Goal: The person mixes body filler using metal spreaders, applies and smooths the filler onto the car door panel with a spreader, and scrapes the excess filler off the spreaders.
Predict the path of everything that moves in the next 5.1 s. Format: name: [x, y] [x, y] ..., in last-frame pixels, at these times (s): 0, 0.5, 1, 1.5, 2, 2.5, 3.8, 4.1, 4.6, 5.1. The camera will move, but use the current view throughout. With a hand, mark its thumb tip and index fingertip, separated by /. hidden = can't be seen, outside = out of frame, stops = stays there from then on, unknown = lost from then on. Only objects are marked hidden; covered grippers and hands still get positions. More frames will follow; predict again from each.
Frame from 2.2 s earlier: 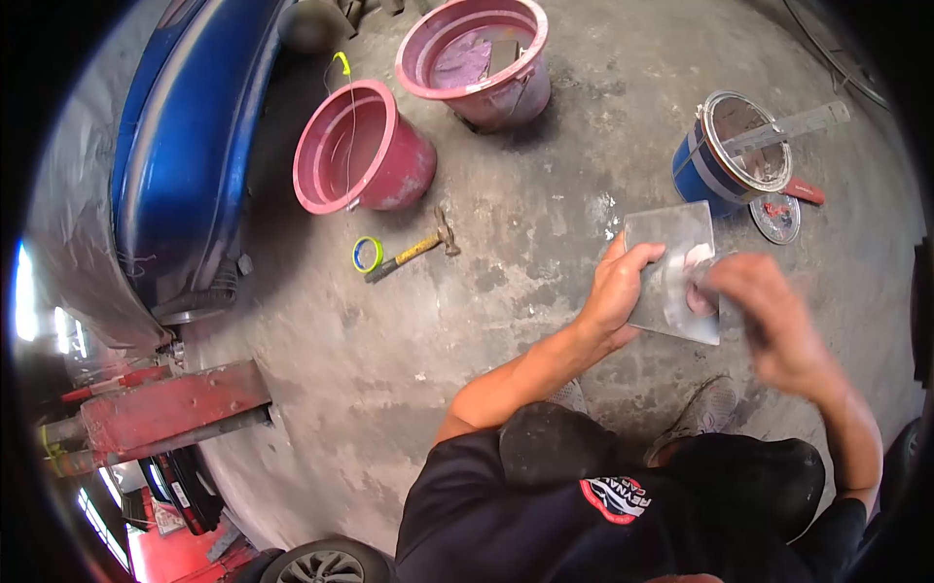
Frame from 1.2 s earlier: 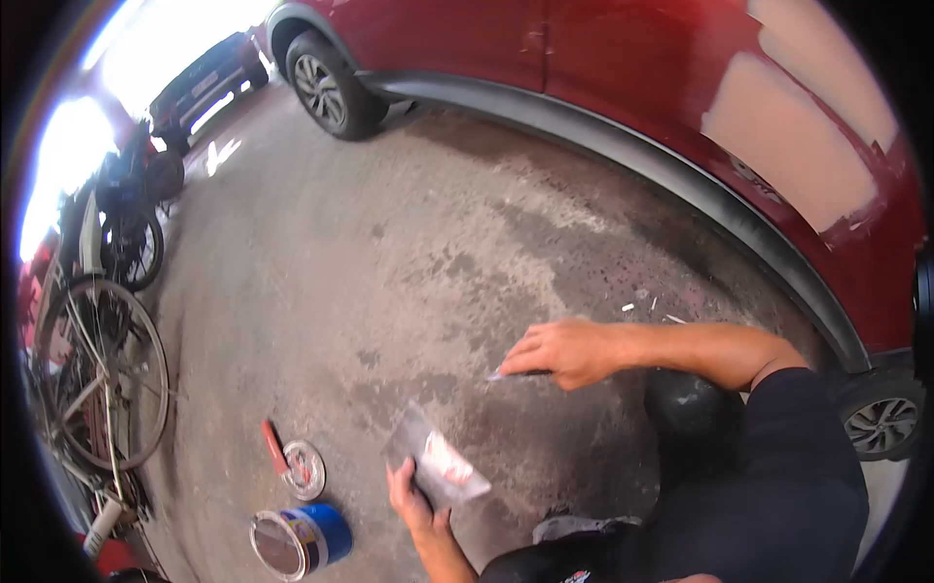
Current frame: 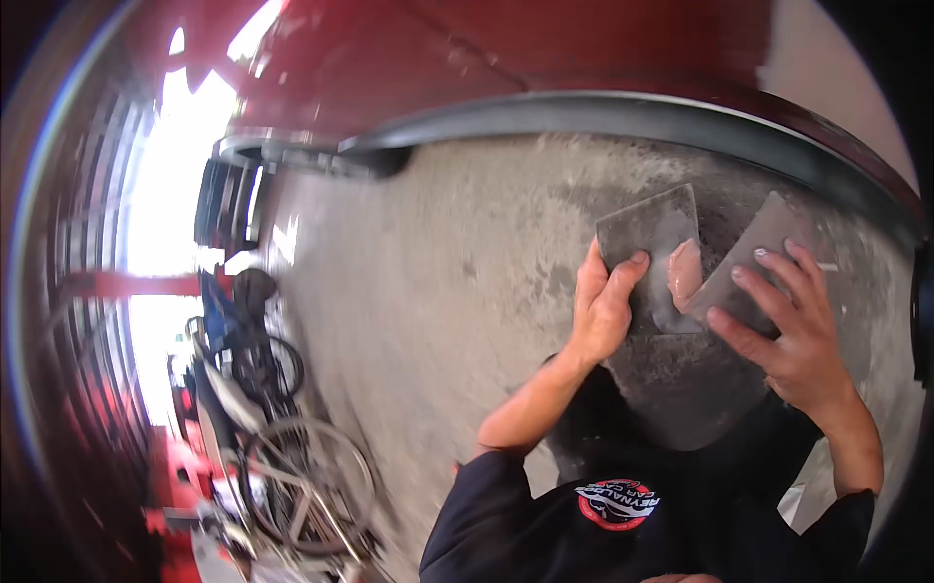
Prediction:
metal filler spreader: [652, 259] [781, 231] [676, 117] [683, 126] [694, 115] [692, 116] [689, 116] [734, 169] [778, 169] [673, 193]
metal filler spreader: [754, 270] [822, 363] [848, 287] [851, 190] [848, 165] [885, 194] [880, 141] [882, 309] [831, 244] [884, 248]
left hand: [638, 258]/[637, 223] [763, 221]/[743, 170] [663, 91]/[690, 93] [678, 105]/[707, 117] [692, 99]/[712, 103] [689, 97]/[709, 101] [684, 99]/[708, 101] [732, 144]/[748, 134] [778, 155]/[788, 148] [677, 174]/[688, 168]
right hand: [754, 336]/[722, 312] [802, 410]/[796, 381] [848, 310]/[850, 293] [857, 192]/[865, 183] [856, 161]/[860, 152] [890, 196]/[892, 183] unknown

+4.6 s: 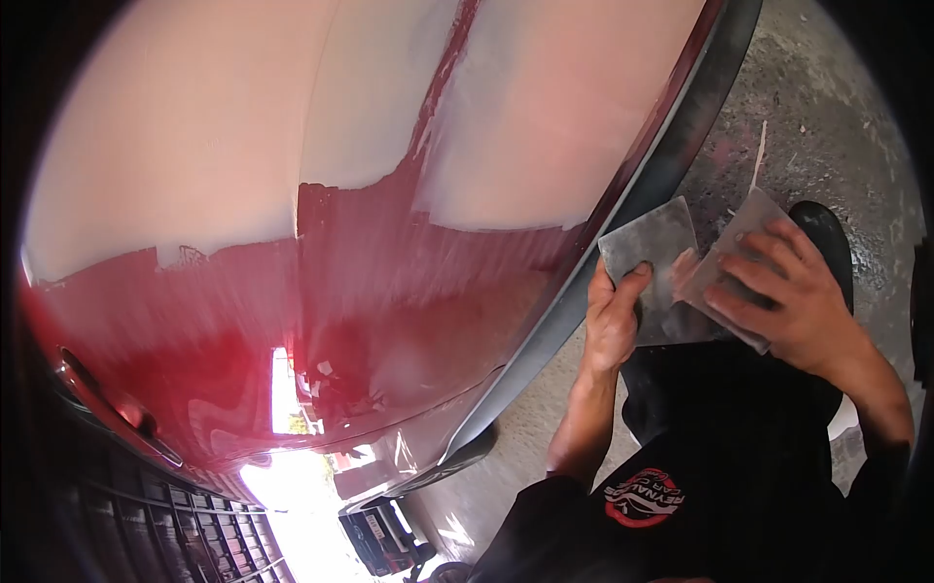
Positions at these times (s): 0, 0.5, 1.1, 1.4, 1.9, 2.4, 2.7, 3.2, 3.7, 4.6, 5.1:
metal filler spreader: [655, 274] [636, 339] [650, 345] [647, 347] [648, 349] [649, 348] [650, 349] [673, 308] [637, 315] [623, 356] [634, 331]
metal filler spreader: [741, 268] [773, 167] [686, 108] [676, 85] [726, 156] [680, 124] [684, 95] [810, 216] [751, 188] [790, 217] [739, 279]
left hand: [643, 268]/[643, 236] [623, 329]/[626, 304] [644, 333]/[653, 312] [639, 333]/[649, 313] [642, 333]/[653, 311] [641, 333]/[652, 310] [642, 334]/[654, 309] [658, 300]/[664, 278] [614, 301]/[619, 269] [599, 347]/[612, 314] [625, 321]/[630, 284]
right hand: [758, 308]/[725, 291] [776, 172]/[757, 134] [684, 98]/[665, 88] [664, 79]/[687, 61] [727, 159]/[715, 134] [678, 117]/[659, 98] [681, 70]/[655, 68] [810, 264]/[819, 202] [762, 228]/[754, 175] [795, 261]/[805, 204] [756, 312]/[736, 272]

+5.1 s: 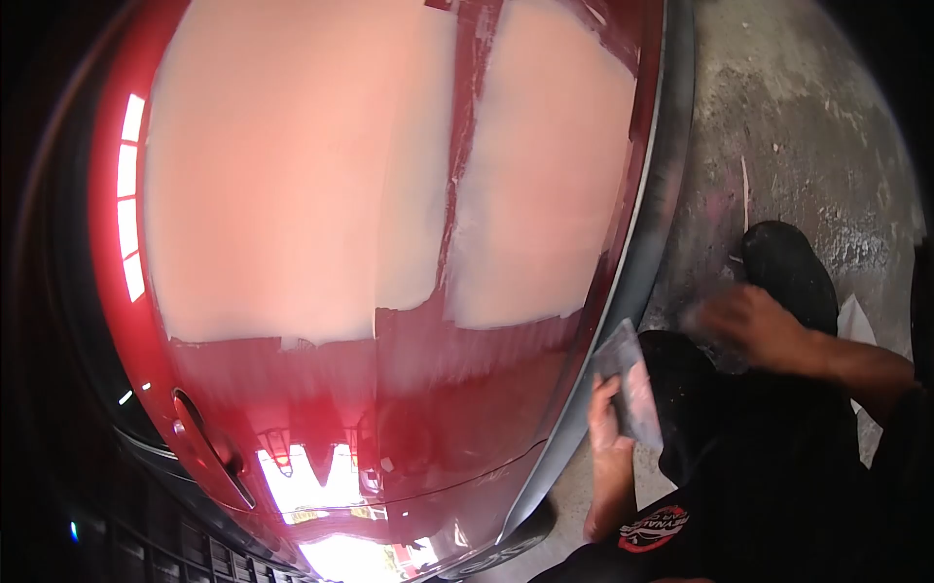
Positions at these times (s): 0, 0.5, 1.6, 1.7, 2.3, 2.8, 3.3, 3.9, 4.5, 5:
metal filler spreader: [628, 386] [663, 399] [663, 400] [663, 401] [664, 400] [664, 402] [656, 379] [648, 396] [624, 429] [655, 380]
metal filler spreader: [711, 321] [642, 198] [663, 238] [653, 236] [630, 223] [634, 188] [723, 355] [641, 144] [576, 271] [701, 376]
left hand: [616, 379]/[619, 350] [651, 395]/[658, 377] [653, 395]/[660, 373] [652, 396]/[658, 374] [653, 396]/[658, 373] [653, 395]/[659, 374] [641, 370]/[643, 343] [631, 395]/[635, 367] [604, 422]/[605, 393] [642, 383]/[655, 365]
right hand: [736, 343]/[704, 315] [649, 192]/[630, 178] [669, 245]/[657, 230] [656, 242]/[644, 231] [629, 217]/[618, 213] [661, 195]/[627, 185] [744, 385]/[707, 356] [654, 175]/[648, 129] [578, 310]/[584, 248] [728, 408]/[687, 403]

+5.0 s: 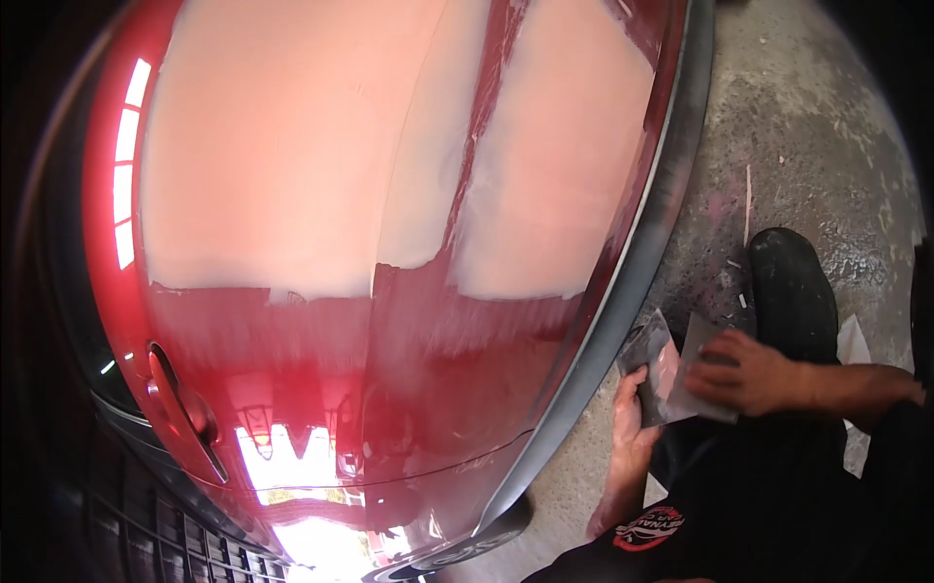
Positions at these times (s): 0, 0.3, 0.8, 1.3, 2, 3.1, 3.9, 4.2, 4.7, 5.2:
metal filler spreader: [654, 372] [611, 402] [620, 411] [602, 419] [568, 373] [647, 372] [648, 378] [645, 378] [641, 390] [644, 389]
metal filler spreader: [703, 369] [677, 143] [619, 225] [647, 326] [689, 299] [442, 0] [292, 236] [150, 279] [378, 269] [139, 287]
left hand: [640, 374]/[654, 357] [591, 400]/[593, 371] [602, 406]/[603, 377] [582, 421]/[584, 393] [551, 376]/[546, 347] [632, 372]/[641, 352] [634, 373]/[644, 356] [631, 374]/[641, 356] [628, 381]/[640, 363] [627, 384]/[638, 361]
right hand: [728, 403]/[690, 394] [697, 176]/[683, 125] [643, 255]/[625, 200] [663, 353]/[643, 308] [727, 315]/[677, 271] [518, 25]/outside [340, 231]/[262, 255] [156, 236]/[122, 289] [443, 270]/[351, 288] [153, 242]/[111, 304]

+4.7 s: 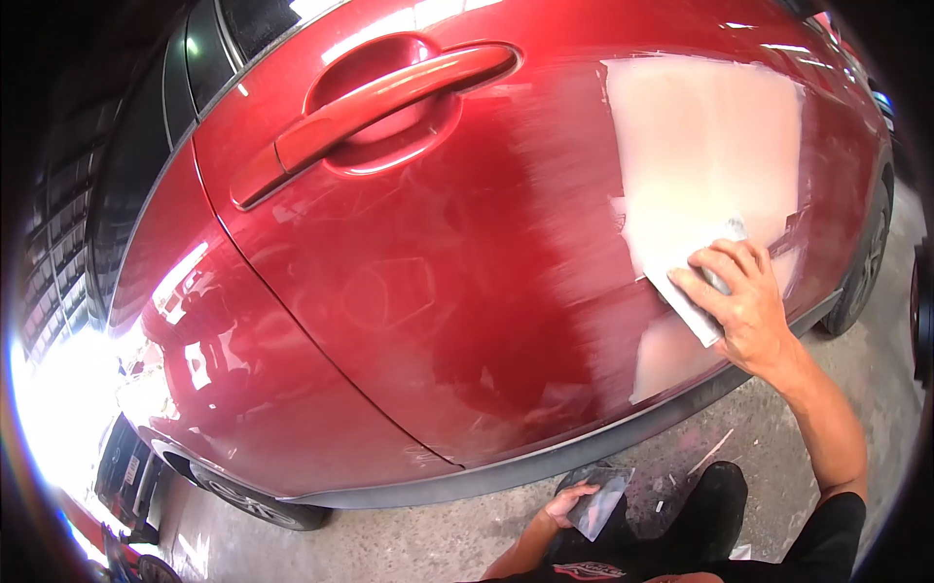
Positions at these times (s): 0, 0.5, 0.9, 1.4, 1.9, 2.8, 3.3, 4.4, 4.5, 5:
metal filler spreader: [698, 284] [693, 107] [671, 149] [709, 297] [748, 103] [787, 245] [716, 107] [782, 100] [777, 99] [773, 237]
right hand: [710, 319]/[686, 275] [737, 143]/[689, 73] [707, 179]/[659, 119] [721, 336]/[699, 294] [778, 141]/[740, 82] [782, 278]/[774, 245] [747, 147]/[714, 88] [795, 134]/[778, 89] [790, 132]/[772, 89] [766, 268]/[765, 242]

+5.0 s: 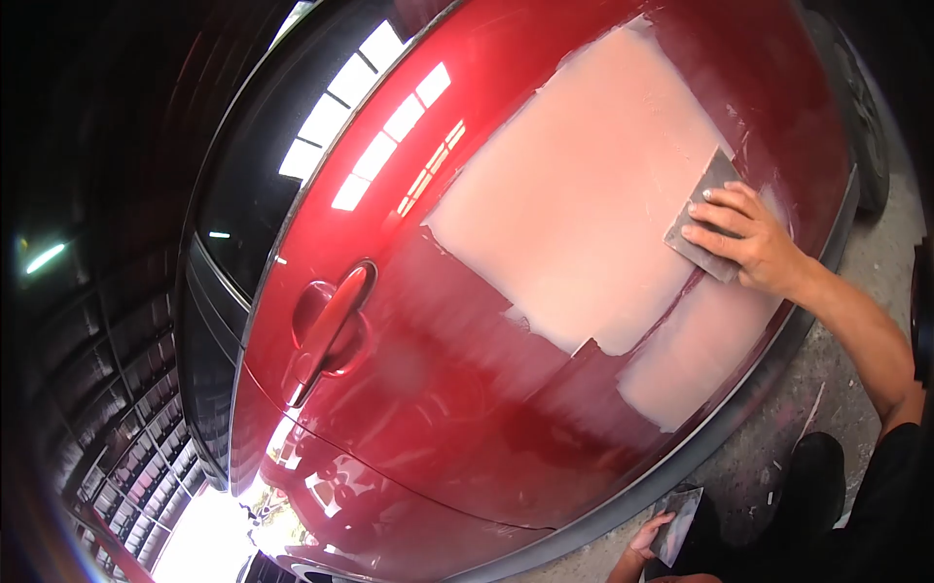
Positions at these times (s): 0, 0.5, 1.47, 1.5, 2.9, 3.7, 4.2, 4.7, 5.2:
metal filler spreader: [676, 525] [674, 519] [673, 523] [673, 522] [679, 523] [673, 481] [680, 491] [679, 485] [635, 459]
metal filler spreader: [709, 216] [628, 50] [779, 175] [779, 158] [714, 264] [617, 76] [597, 154] [703, 265] [754, 326]
left hand: [669, 515]/[678, 510] [670, 512]/[678, 505] [669, 514]/[679, 505] [669, 513]/[679, 504] [671, 514]/[680, 499] [657, 478]/[656, 461] [668, 485]/[669, 468] [668, 479]/[670, 461] [618, 457]/[615, 431]
right hand: [722, 251]/[696, 232] [690, 66]/[612, 29] [794, 214]/[756, 166] [794, 203]/[755, 150] [738, 298]/[697, 281] [666, 86]/[589, 53] [651, 155]/[579, 135] [723, 292]/[690, 281] [781, 350]/[746, 341]

